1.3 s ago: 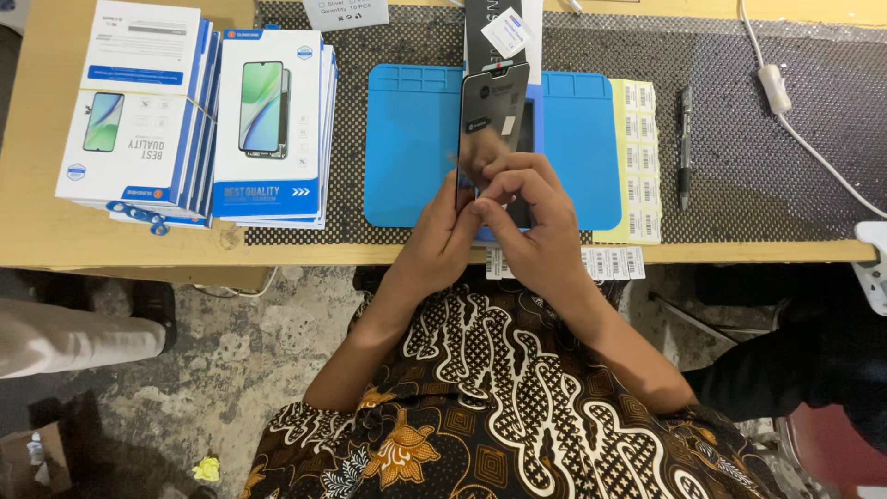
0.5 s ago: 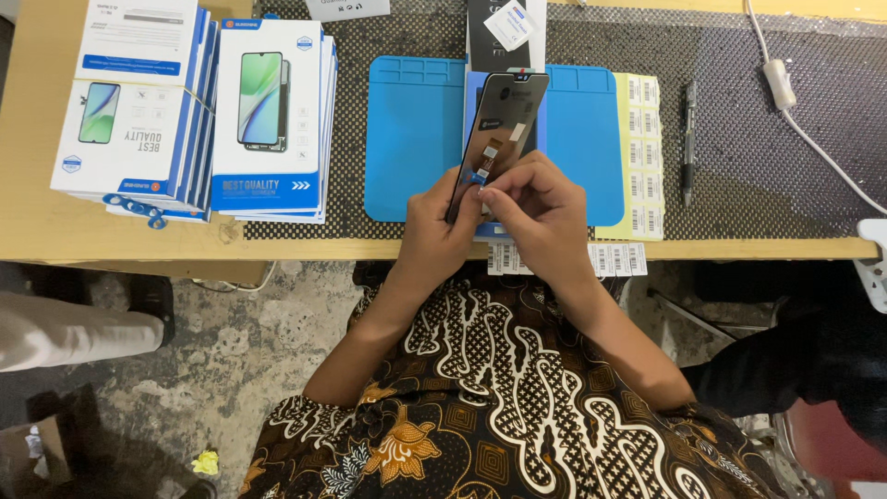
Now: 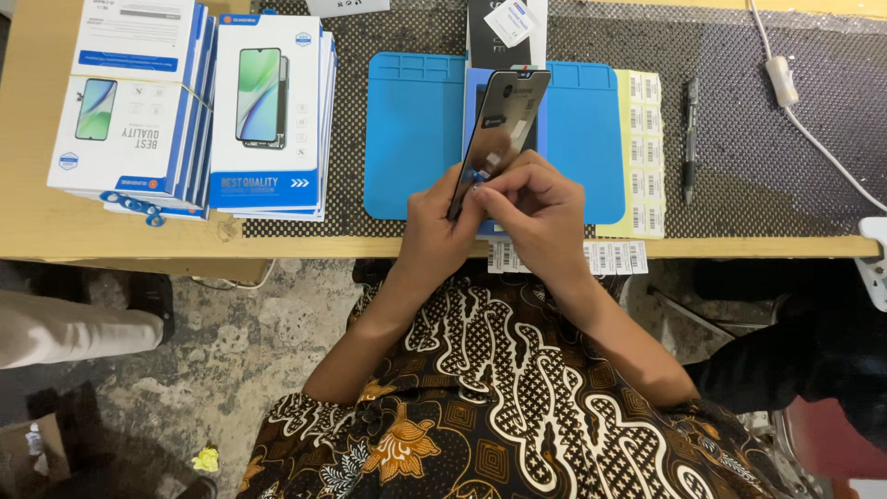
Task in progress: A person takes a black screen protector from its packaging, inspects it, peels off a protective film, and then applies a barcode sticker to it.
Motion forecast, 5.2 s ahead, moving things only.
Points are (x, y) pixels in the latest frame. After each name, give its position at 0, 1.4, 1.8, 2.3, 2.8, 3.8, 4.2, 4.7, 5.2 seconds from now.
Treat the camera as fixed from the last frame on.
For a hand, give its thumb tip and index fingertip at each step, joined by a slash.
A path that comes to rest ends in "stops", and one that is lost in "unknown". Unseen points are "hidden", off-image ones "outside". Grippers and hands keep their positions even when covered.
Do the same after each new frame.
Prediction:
phone screen panel with silver back and flex cable: (498, 140) (487, 135) (447, 128) (459, 120) (537, 108) (550, 126) (554, 127) (553, 120) (525, 99)
left hand: (475, 184)/(487, 169) (491, 207)/(487, 163) (435, 195)/(449, 145) (462, 224)/(443, 130) (533, 204)/(551, 110) (524, 228)/(522, 133) (528, 232)/(530, 131) (538, 226)/(540, 124) (517, 190)/(533, 116)
right hand: (476, 190)/(481, 188) (471, 199)/(478, 190) (461, 299)/(461, 289) (549, 231)/(516, 211) (546, 233)/(560, 258) (583, 258)/(569, 270) (546, 268)/(547, 255) (532, 258)/(540, 239) (550, 234)/(569, 271)

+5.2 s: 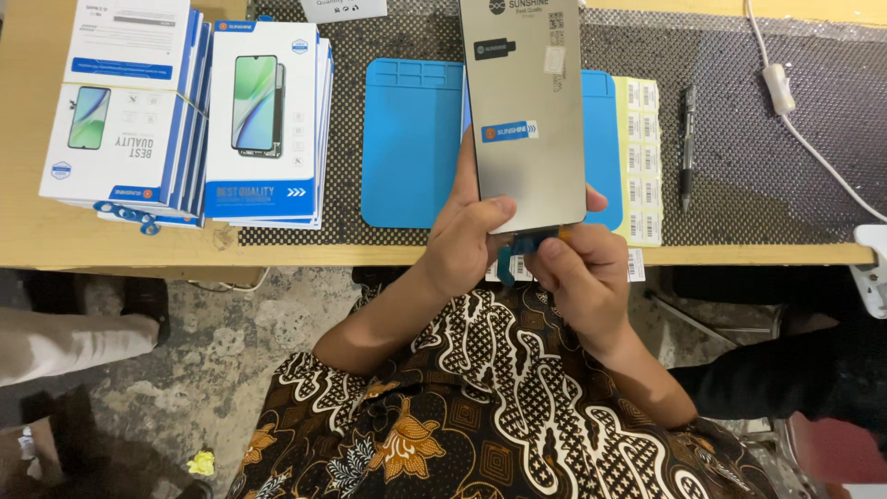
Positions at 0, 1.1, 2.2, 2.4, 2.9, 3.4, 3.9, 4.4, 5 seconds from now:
phone screen panel with silver back and flex cable: (524, 105) (478, 78) (497, 87) (509, 93) (515, 97) (517, 97) (544, 109) (564, 124) (567, 122)
left hand: (516, 198)/(533, 122) (476, 153)/(480, 85) (488, 154)/(503, 93) (494, 166)/(508, 101) (498, 172)/(516, 101) (500, 172)/(515, 99) (534, 243)/(529, 118) (541, 249)/(541, 130) (547, 213)/(553, 113)
right hand: (548, 241)/(567, 278) (492, 255)/(501, 263) (506, 274)/(518, 265) (515, 276)/(527, 269) (530, 268)/(534, 281) (523, 279)/(532, 273) (582, 250)/(583, 243) (561, 178)/(585, 140) (556, 172)/(558, 143)

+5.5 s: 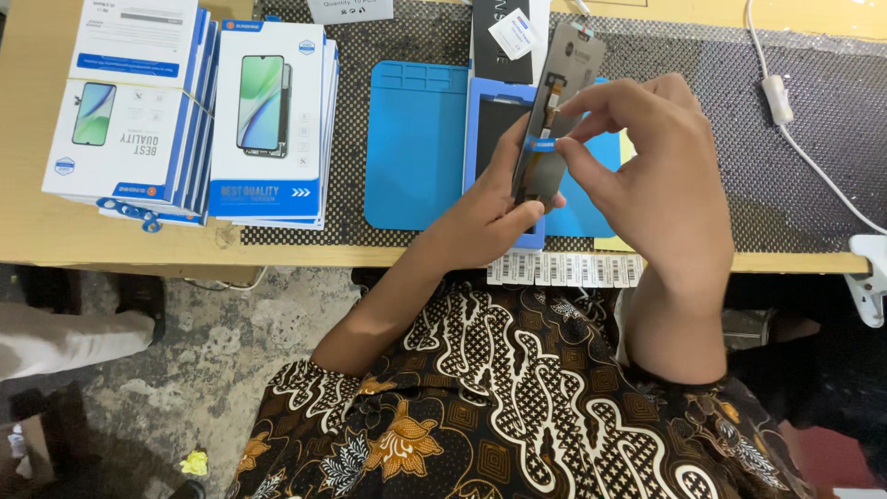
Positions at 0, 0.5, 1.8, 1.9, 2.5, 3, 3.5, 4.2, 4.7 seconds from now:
phone screen panel with silver back and flex cable: (557, 116) (551, 113) (497, 83) (503, 86) (551, 120) (558, 131) (553, 137) (525, 140) (588, 197)
left hand: (539, 199)/(539, 112) (535, 210)/(529, 123) (490, 149)/(488, 82) (495, 153)/(497, 88) (525, 179)/(545, 141) (534, 204)/(553, 156) (524, 212)/(552, 152) (506, 163)/(529, 136) (559, 242)/(572, 192)
right hand: (566, 139)/(564, 113) (561, 150)/(572, 142) (490, 187)/(559, 83) (501, 187)/(566, 85) (533, 206)/(595, 86) (571, 198)/(598, 123) (581, 219)/(558, 176) (504, 248)/(483, 230) (590, 249)/(587, 223)

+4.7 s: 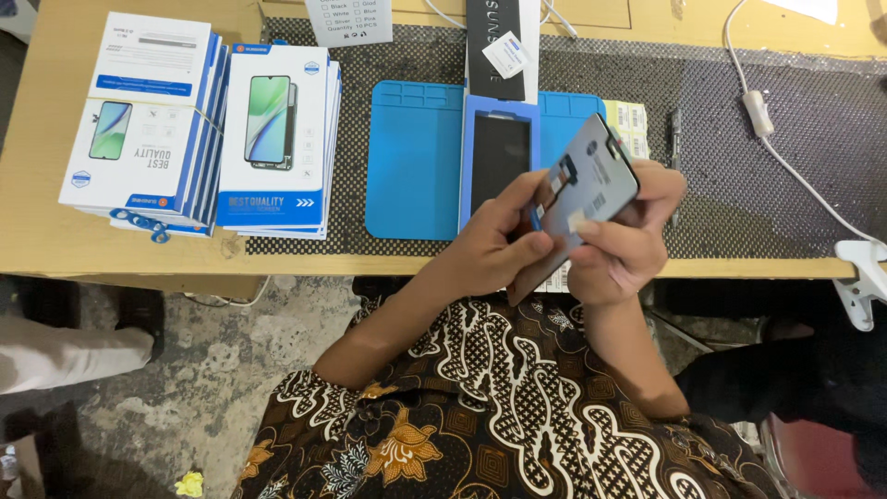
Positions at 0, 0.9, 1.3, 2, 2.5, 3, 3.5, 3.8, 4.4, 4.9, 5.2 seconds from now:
phone screen panel with silver back and flex cable: (575, 205) (586, 240) (578, 223) (531, 143) (552, 151) (546, 157) (531, 164) (533, 168) (528, 181) (522, 190) (517, 199)
left hand: (549, 249)/(561, 202) (564, 285)/(583, 207) (556, 265)/(570, 209) (526, 190)/(504, 125) (559, 253)/(548, 143) (545, 253)/(573, 205) (548, 279)/(559, 263) (553, 282)/(563, 268) (552, 265)/(558, 252) (550, 249)/(558, 237) (544, 234)/(552, 220)
right hand: (578, 254)/(575, 229) (608, 292)/(650, 222) (603, 272)/(652, 228) (537, 188)/(592, 126) (547, 177)/(588, 110) (545, 190)/(535, 141) (533, 209)/(519, 146) (529, 212)/(522, 141) (524, 220)/(522, 141) (532, 220)/(521, 147) (529, 217)/(513, 149)

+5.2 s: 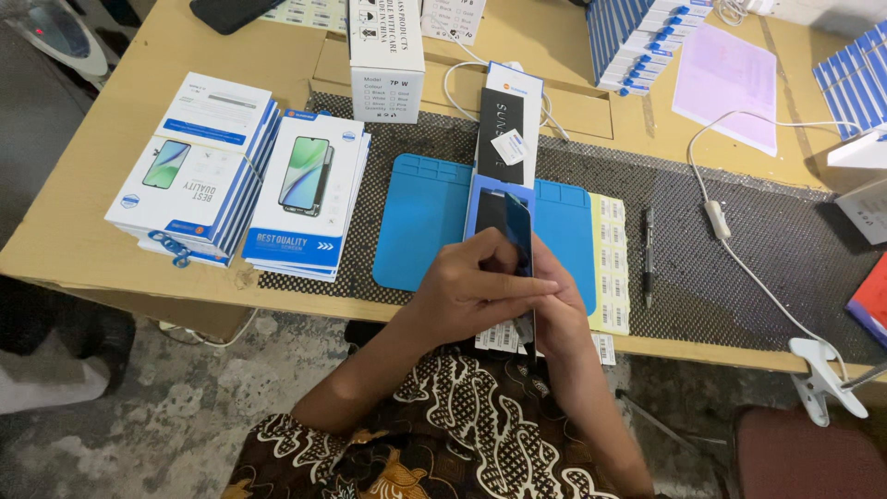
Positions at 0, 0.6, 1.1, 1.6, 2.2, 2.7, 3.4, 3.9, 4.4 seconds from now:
phone screen panel with silver back and flex cable: (521, 263) (525, 278) (523, 281) (557, 289) (563, 305) (555, 296) (561, 291) (561, 290) (551, 284)
left hand: (545, 295)/(553, 284) (544, 264)/(550, 246) (552, 273)/(559, 240) (578, 343)/(588, 329) (562, 353)/(584, 367) (565, 349)/(580, 279) (574, 346)/(594, 314) (573, 338)/(596, 317) (558, 332)/(579, 310)
right hand: (529, 281)/(519, 222) (519, 314)/(506, 262) (516, 313)/(521, 251) (539, 297)/(544, 236) (552, 289)/(538, 256) (548, 286)/(537, 259) (553, 294)/(540, 255) (564, 298)/(541, 257) (539, 284)/(532, 253)

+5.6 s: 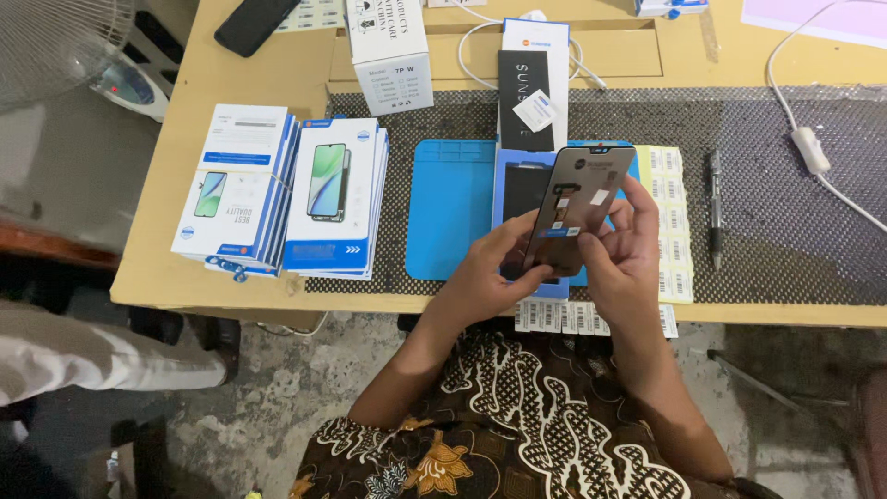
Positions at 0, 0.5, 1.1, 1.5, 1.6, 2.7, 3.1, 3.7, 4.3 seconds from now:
phone screen panel with silver back and flex cable: (575, 211) (569, 211) (567, 207) (565, 209) (564, 212) (513, 171) (558, 201) (545, 199) (539, 197)
left hand: (551, 264)/(545, 200) (552, 272)/(543, 202) (546, 267)/(532, 199) (544, 268)/(523, 184) (544, 269)/(515, 182) (518, 237)/(464, 162) (546, 266)/(517, 181) (536, 265)/(498, 178) (525, 268)/(489, 180)
right hand: (585, 237)/(630, 179) (584, 241)/(633, 177) (583, 243)/(633, 180) (585, 236)/(623, 170) (581, 237)/(620, 168) (559, 283)/(564, 220) (555, 280)/(601, 195) (563, 286)/(592, 217) (570, 288)/(584, 224)

